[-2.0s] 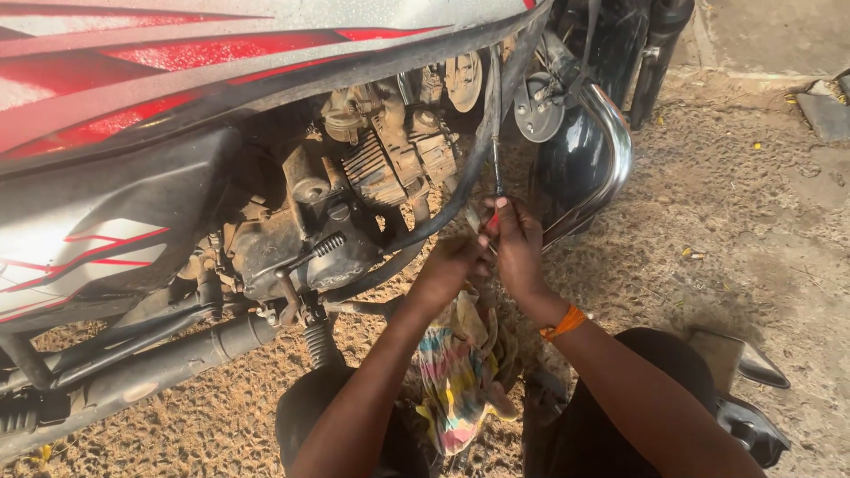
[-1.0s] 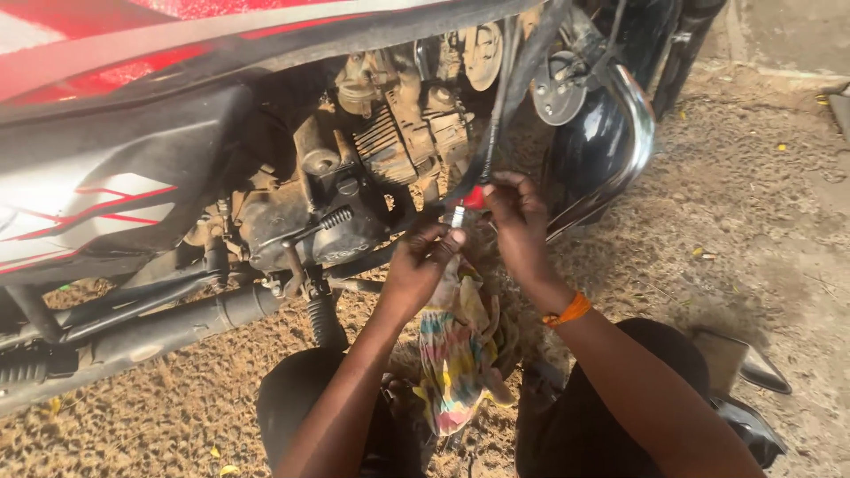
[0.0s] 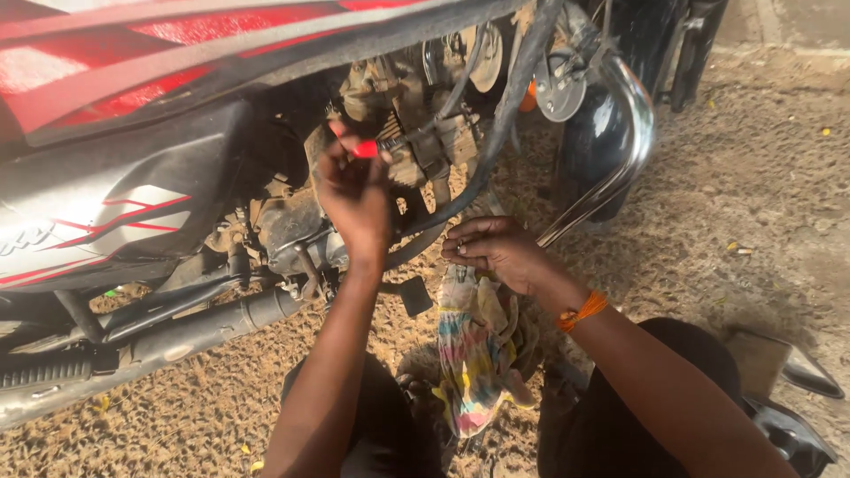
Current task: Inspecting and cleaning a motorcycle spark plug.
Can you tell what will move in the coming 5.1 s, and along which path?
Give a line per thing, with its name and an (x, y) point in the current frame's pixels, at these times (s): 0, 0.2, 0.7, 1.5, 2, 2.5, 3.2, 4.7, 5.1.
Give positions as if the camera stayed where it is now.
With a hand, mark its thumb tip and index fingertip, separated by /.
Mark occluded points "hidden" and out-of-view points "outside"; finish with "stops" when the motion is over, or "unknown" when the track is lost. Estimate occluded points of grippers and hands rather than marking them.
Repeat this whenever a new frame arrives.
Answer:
spark plug: (461, 263) (455, 274) (467, 259) (463, 255) (447, 240) (432, 224) (434, 211) (435, 225) (438, 228)
red spark plug cap with cable: (365, 149) (331, 103) (365, 133) (410, 172) stops
left hand: (382, 156)/(359, 138) (350, 119)/(317, 94) (385, 173)/(382, 180) (464, 263)/(457, 239) (458, 298)/(453, 264) (434, 223)/(435, 205) (436, 225)/(428, 202) (420, 221)/(411, 204) (420, 221)/(420, 223)
right hand: (463, 245)/(453, 235) (454, 254)/(448, 241) (463, 244)/(461, 236) (475, 261)/(464, 255) (544, 384)/(544, 396) (444, 233)/(427, 225) (442, 227)/(429, 229) (448, 234)/(445, 223) (455, 227)/(447, 222)

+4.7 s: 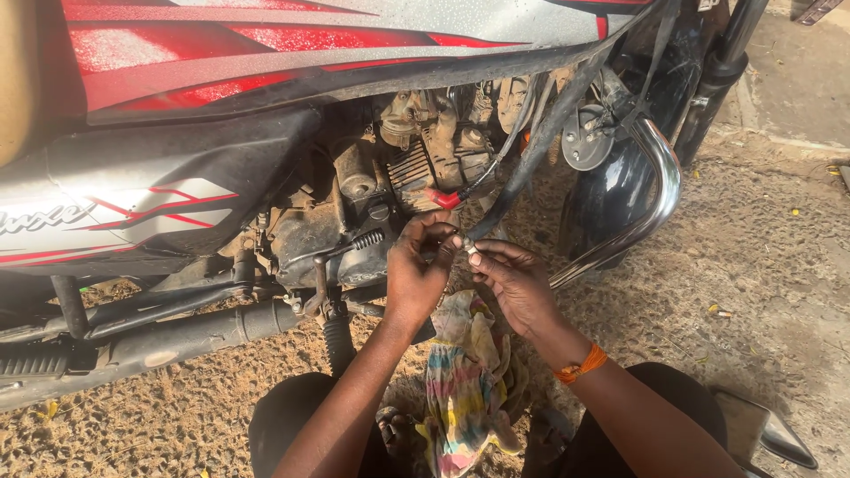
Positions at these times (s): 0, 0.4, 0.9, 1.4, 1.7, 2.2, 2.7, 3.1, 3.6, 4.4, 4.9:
spark plug: (469, 247) (470, 251) (469, 250) (478, 250) (485, 228) (490, 209) (488, 193) (490, 182) (489, 181) hidden hidden
red spark plug cap with cable: (445, 199) (445, 199) (445, 199) (445, 199) (450, 197) (421, 173) (449, 177) (452, 176) (454, 179) (440, 185) (431, 184)
left hand: (457, 242)/(450, 225) (455, 243)/(453, 244) (454, 242)/(449, 245) (456, 237)/(454, 240) (462, 219)/(446, 182) (426, 196)/(422, 160) (456, 218)/(447, 167) (458, 216)/(449, 165) (460, 218)/(450, 168) (460, 224)/(432, 173) (450, 221)/(424, 173)
right hand: (480, 257)/(476, 247) (487, 251)/(478, 246) (483, 251)/(478, 249) (485, 248)/(479, 245) (497, 234)/(496, 225) (499, 213)/(498, 208) (491, 201)/(489, 194) (493, 191)/(493, 183) (492, 187)/(491, 180) (477, 188)/(474, 192) (473, 185)/(467, 190)

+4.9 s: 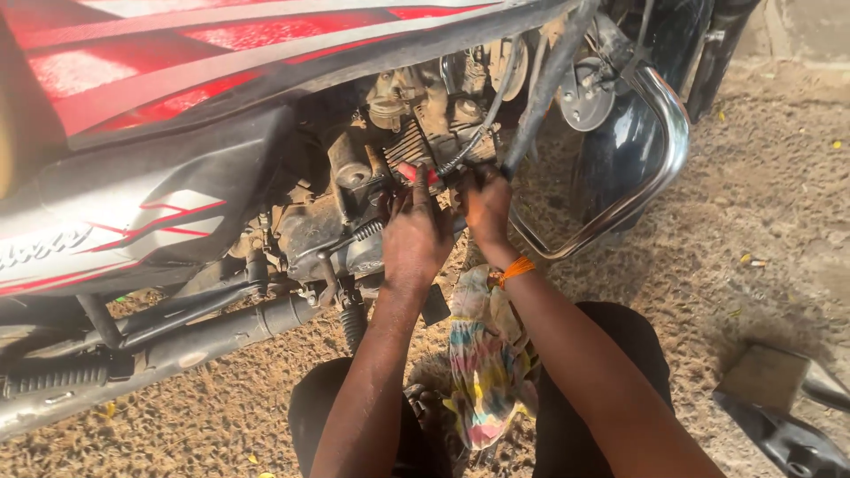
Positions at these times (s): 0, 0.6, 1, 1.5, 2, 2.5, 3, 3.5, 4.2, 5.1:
red spark plug cap with cable: (418, 175) (414, 171) (413, 171) (391, 149) (369, 136) (376, 138) (377, 144) (393, 164) (406, 177) (405, 179)
left hand: (442, 210)/(412, 163) (442, 208)/(402, 160) (439, 204)/(408, 156) (433, 191)/(410, 145) (389, 178)/(383, 130) (387, 179)/(381, 135) (403, 185)/(388, 139) (400, 179)/(393, 156) (401, 198)/(399, 173) (407, 190)/(399, 169)

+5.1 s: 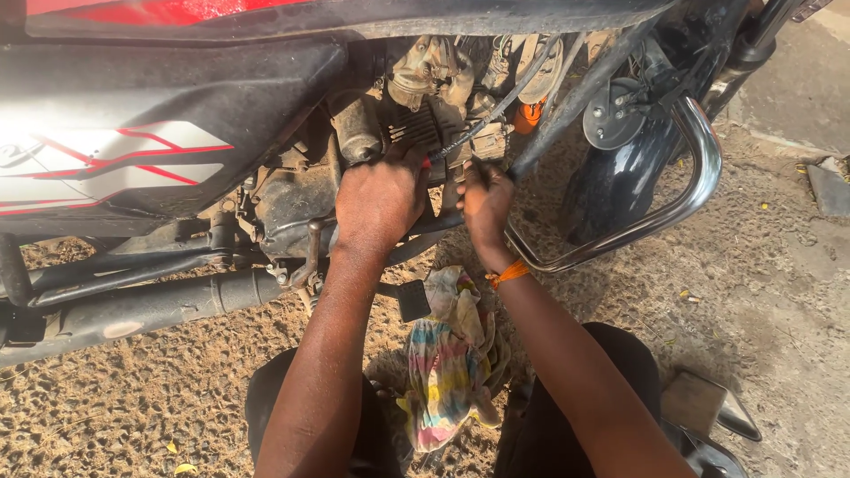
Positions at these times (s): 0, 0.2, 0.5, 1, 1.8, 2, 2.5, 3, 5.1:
left hand: (423, 173)/(417, 150) (422, 173)/(417, 149) (422, 173)/(417, 149) (423, 172)/(417, 152) (426, 171)/(417, 152) (427, 172)/(419, 152) (432, 173)/(423, 154) (431, 173)/(421, 156) (440, 226)/(425, 219)
right hand: (470, 161)/(463, 171) (470, 160)/(462, 174) (469, 159)/(462, 174) (474, 158)/(466, 172) (471, 157)/(465, 170) (471, 157)/(465, 169) (469, 160)/(465, 164) (470, 157)/(464, 162) (429, 412)/(444, 416)

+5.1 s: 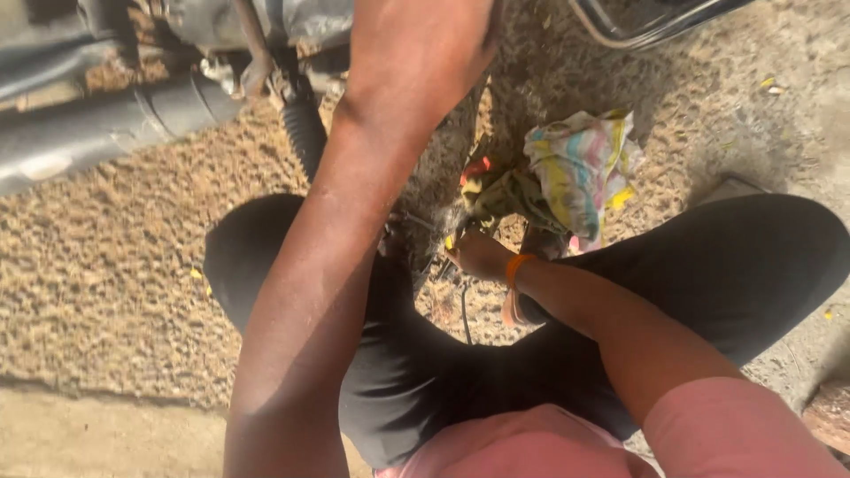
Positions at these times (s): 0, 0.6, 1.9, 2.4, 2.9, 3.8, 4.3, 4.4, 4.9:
left hand: (482, 22)/(459, 8) (500, 19)/outside outside outside outside outside outside outside outside
right hand: (454, 263)/(469, 266) (565, 162)/(555, 148) outside outside outside outside outside outside outside

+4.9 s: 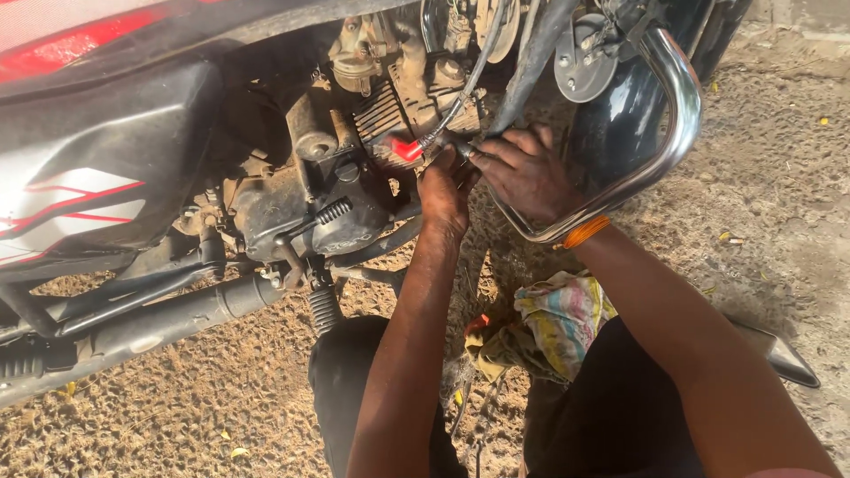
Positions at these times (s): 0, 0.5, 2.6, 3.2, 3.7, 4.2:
metal spark plug socket: (457, 146) (454, 149) hidden (433, 143) stops
left hand: (448, 148)/(456, 144) (445, 148)/(455, 148) (396, 352)/(397, 337) (412, 344)/(411, 340) (404, 261)/(403, 257) (436, 261)/(435, 260)

